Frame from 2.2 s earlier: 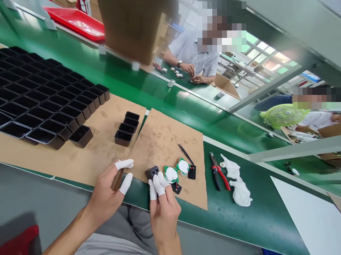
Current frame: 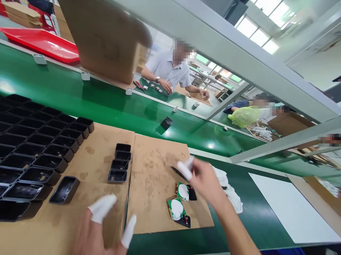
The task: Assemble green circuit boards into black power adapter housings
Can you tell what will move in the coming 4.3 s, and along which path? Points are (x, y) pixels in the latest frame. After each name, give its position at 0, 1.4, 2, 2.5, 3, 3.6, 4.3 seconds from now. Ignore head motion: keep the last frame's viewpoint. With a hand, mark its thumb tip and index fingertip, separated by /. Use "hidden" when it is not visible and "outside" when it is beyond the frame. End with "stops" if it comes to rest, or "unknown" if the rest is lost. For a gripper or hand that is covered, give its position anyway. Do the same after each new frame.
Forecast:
black adapter housing: (112, 230) (153, 212) (160, 217) (158, 218) stops
green circuit board with wired plug cap: (177, 209) (186, 197) (176, 219) (170, 218) (168, 218) (167, 216) (167, 216)
left hand: (120, 214)/(112, 195) (151, 221)/(151, 200) (159, 226)/(160, 200) (162, 227)/(159, 196) (162, 231)/(158, 196) (158, 225)/(160, 199) (160, 225)/(161, 198)
right hand: (173, 161)/(184, 171) (190, 206)/(174, 179) outside/(175, 206) (174, 252)/(168, 205) (168, 249)/(164, 205) (167, 243)/(163, 206) (168, 245)/(163, 207)

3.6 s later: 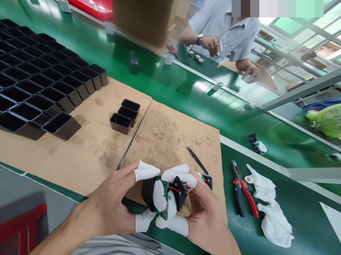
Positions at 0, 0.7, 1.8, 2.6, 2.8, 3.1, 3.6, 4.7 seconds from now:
green circuit board with wired plug cap: (162, 197) (162, 197) (170, 204) (163, 199) (163, 199) (162, 197) stops
left hand: (150, 203)/(158, 174) (152, 204)/(161, 172) (157, 209)/(162, 174) (154, 213)/(159, 174) (155, 211)/(160, 173) (155, 208)/(161, 173) (157, 208)/(165, 173) (158, 207)/(163, 174)
right hand: (148, 229)/(158, 181) (150, 232)/(158, 182) (164, 234)/(170, 186) (153, 222)/(165, 179) (151, 223)/(161, 177) (151, 223)/(161, 178) (151, 223)/(160, 179) (151, 219)/(161, 181)

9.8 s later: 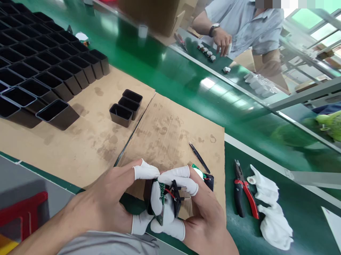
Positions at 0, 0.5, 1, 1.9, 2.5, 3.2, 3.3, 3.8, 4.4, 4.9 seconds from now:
green circuit board with wired plug cap: (161, 200) (161, 202) (161, 202) (160, 201) (159, 200) (169, 209) (172, 208) (171, 209) (165, 209) (163, 208)
left hand: (150, 205)/(164, 177) (149, 209)/(166, 179) (153, 208)/(164, 178) (151, 208)/(165, 176) (150, 206)/(165, 176) (153, 205)/(165, 175) (152, 206)/(164, 175) (152, 214)/(163, 182) (151, 210)/(166, 182) (150, 210)/(166, 179)
right hand: (147, 218)/(156, 176) (149, 224)/(158, 177) (146, 219)/(155, 174) (147, 221)/(157, 176) (147, 218)/(156, 178) (155, 242)/(171, 189) (156, 241)/(172, 186) (165, 254)/(168, 181) (152, 245)/(166, 183) (151, 237)/(162, 183)

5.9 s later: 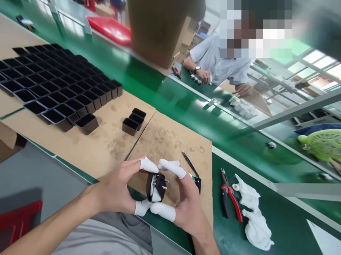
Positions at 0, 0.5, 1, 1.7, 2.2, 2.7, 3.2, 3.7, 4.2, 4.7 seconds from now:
black adapter housing: (151, 187) outside outside outside outside outside outside outside (130, 230) (127, 181)
green circuit board with wired plug cap: (156, 188) outside outside outside outside outside outside outside (138, 233) (133, 181)
left hand: (150, 198)/(158, 177) outside outside outside outside outside outside outside outside/(144, 212) (132, 191)/(134, 166)
right hand: (147, 207)/(161, 162) outside/(167, 237) unknown

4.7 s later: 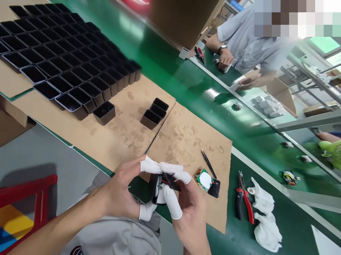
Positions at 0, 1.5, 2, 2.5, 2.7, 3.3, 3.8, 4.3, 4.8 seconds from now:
black adapter housing: (153, 188) hidden hidden hidden (243, 187) (209, 166) (216, 163) (208, 165) (201, 160)
green circuit board with wired plug cap: (160, 190) hidden hidden hidden (259, 198) (217, 159) (219, 155) (212, 158) (208, 163)

